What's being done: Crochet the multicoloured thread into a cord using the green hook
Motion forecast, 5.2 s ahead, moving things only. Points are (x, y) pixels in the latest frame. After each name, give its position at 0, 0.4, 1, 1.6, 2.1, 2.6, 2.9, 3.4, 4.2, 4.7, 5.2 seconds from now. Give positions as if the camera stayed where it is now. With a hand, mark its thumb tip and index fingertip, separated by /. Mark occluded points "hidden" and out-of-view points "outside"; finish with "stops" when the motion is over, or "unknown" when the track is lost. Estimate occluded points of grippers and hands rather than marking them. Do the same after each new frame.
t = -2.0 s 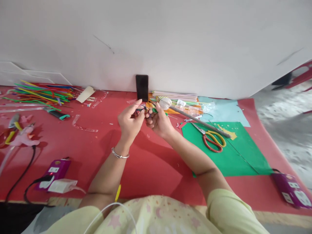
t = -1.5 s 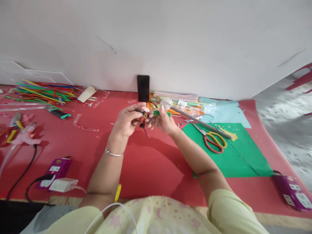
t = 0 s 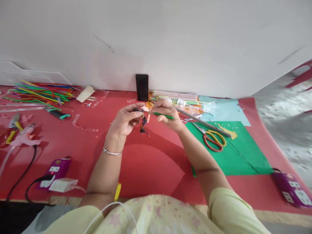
green-handled crochet hook: (159, 114) (158, 116) (155, 111) (157, 110) (159, 114) (160, 114) (160, 114) (160, 117) (156, 121) (156, 121) (155, 115)
multicoloured crocheted thread cord: (144, 122) (142, 122) (147, 113) (147, 115) (149, 121) (151, 122) (151, 123) (152, 121) (145, 113) (144, 114) (143, 127)
left hand: (143, 114)/(143, 105) (143, 114)/(143, 105) (147, 111)/(145, 104) (147, 113)/(145, 103) (149, 120)/(148, 111) (146, 121)/(150, 112) (152, 121)/(151, 111) (148, 122)/(151, 114) (145, 115)/(144, 106) (142, 117)/(142, 109) (148, 117)/(148, 113)
right hand: (157, 120)/(148, 115) (154, 123)/(147, 116) (158, 102)/(148, 114) (163, 98)/(150, 113) (157, 106)/(155, 118) (156, 108)/(155, 119) (156, 107)/(156, 118) (155, 112)/(156, 123) (148, 119)/(146, 119) (149, 121)/(145, 119) (152, 103)/(150, 120)

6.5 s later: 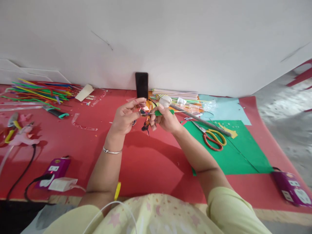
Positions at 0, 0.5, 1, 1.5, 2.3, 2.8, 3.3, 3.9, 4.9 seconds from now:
right hand: (159, 103)/(153, 118) (159, 101)/(152, 117) (158, 100)/(152, 117) (156, 103)/(150, 118) (160, 100)/(148, 112) (161, 108)/(147, 114) (158, 112)/(151, 118) (160, 99)/(150, 115) (163, 105)/(148, 115)

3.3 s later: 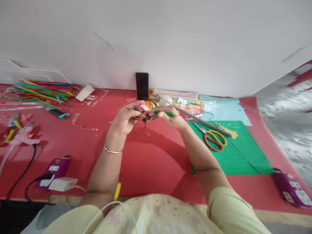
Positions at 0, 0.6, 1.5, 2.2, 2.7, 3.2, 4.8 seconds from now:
multicoloured crocheted thread cord: (145, 117) (147, 123) (147, 117) (145, 121) (142, 122) (146, 115) (151, 121)
right hand: (158, 113)/(152, 118) (161, 99)/(151, 116) (163, 105)/(149, 115) (161, 113)/(153, 117) (156, 113)/(154, 120) (157, 104)/(145, 113) (163, 97)/(150, 113)

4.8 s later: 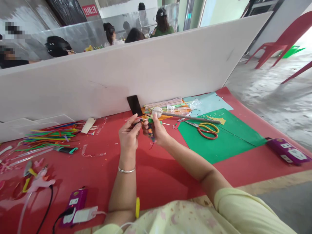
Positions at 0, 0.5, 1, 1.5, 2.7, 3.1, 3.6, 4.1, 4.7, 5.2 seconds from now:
green-handled crochet hook: (151, 120) (153, 120) (153, 121) (153, 120) (154, 128) (151, 124) (149, 123) (147, 122) (151, 122) (153, 125)
multicoloured crocheted thread cord: (149, 130) (157, 127) (158, 128) (155, 126) (148, 131) (150, 133) (147, 129) (145, 129) (145, 131) (140, 135)
left hand: (142, 123)/(138, 116) (145, 128)/(145, 122) (147, 131)/(147, 126) (145, 131)/(145, 125) (139, 130)/(140, 124) (142, 129)/(143, 124) (141, 125)/(138, 119) (141, 122)/(134, 115) (141, 125)/(138, 118) (138, 129)/(140, 122)
right hand: (152, 109)/(146, 125) (146, 113)/(153, 124) (147, 118)/(151, 126) (146, 117)/(150, 125) (146, 129)/(146, 134) (145, 114)/(148, 129) unknown

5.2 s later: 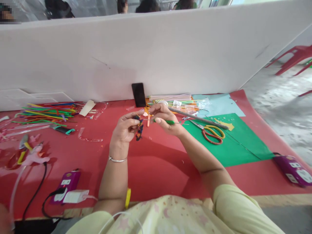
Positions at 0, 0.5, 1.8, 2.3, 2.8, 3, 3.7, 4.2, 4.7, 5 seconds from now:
green-handled crochet hook: (157, 120) (152, 115) (158, 119) stops
multicoloured crocheted thread cord: (140, 128) (150, 125) (141, 127) (142, 127) (145, 125) (145, 124) (145, 123) (145, 130) (143, 132) (145, 129)
left hand: (140, 122)/(143, 114) (146, 117)/(143, 107) (140, 121)/(143, 113) (142, 121)/(144, 113) (144, 121)/(144, 112) (144, 119)/(144, 111) (146, 119)/(144, 111) (145, 122)/(146, 113) (143, 123)/(147, 115) (145, 123)/(147, 116)
right hand: (157, 118)/(151, 125) (155, 101)/(148, 118) (157, 118)/(153, 125) (159, 114)/(153, 124) (159, 112)/(152, 121) (157, 109)/(147, 114) (158, 108)/(150, 115) (159, 113)/(153, 123) (159, 117)/(155, 126) (159, 110)/(151, 117)

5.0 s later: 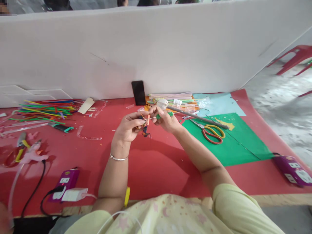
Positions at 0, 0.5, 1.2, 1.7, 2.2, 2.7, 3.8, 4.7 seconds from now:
multicoloured crocheted thread cord: (145, 128) (147, 125) (148, 121) (148, 117) (149, 118) (150, 118) (151, 122) (145, 122)
left hand: (145, 122)/(147, 115) (148, 122)/(147, 113) (149, 118)/(145, 109) (146, 117)/(145, 109) (145, 115)/(144, 107) (148, 119)/(147, 110) (148, 123)/(150, 116) (141, 123)/(145, 117)
right hand: (159, 108)/(151, 116) (159, 105)/(153, 114) (159, 104)/(153, 116) (160, 106)/(150, 117) (158, 101)/(151, 116) (156, 101)/(153, 117) (158, 112)/(154, 122) (154, 119)/(149, 125)

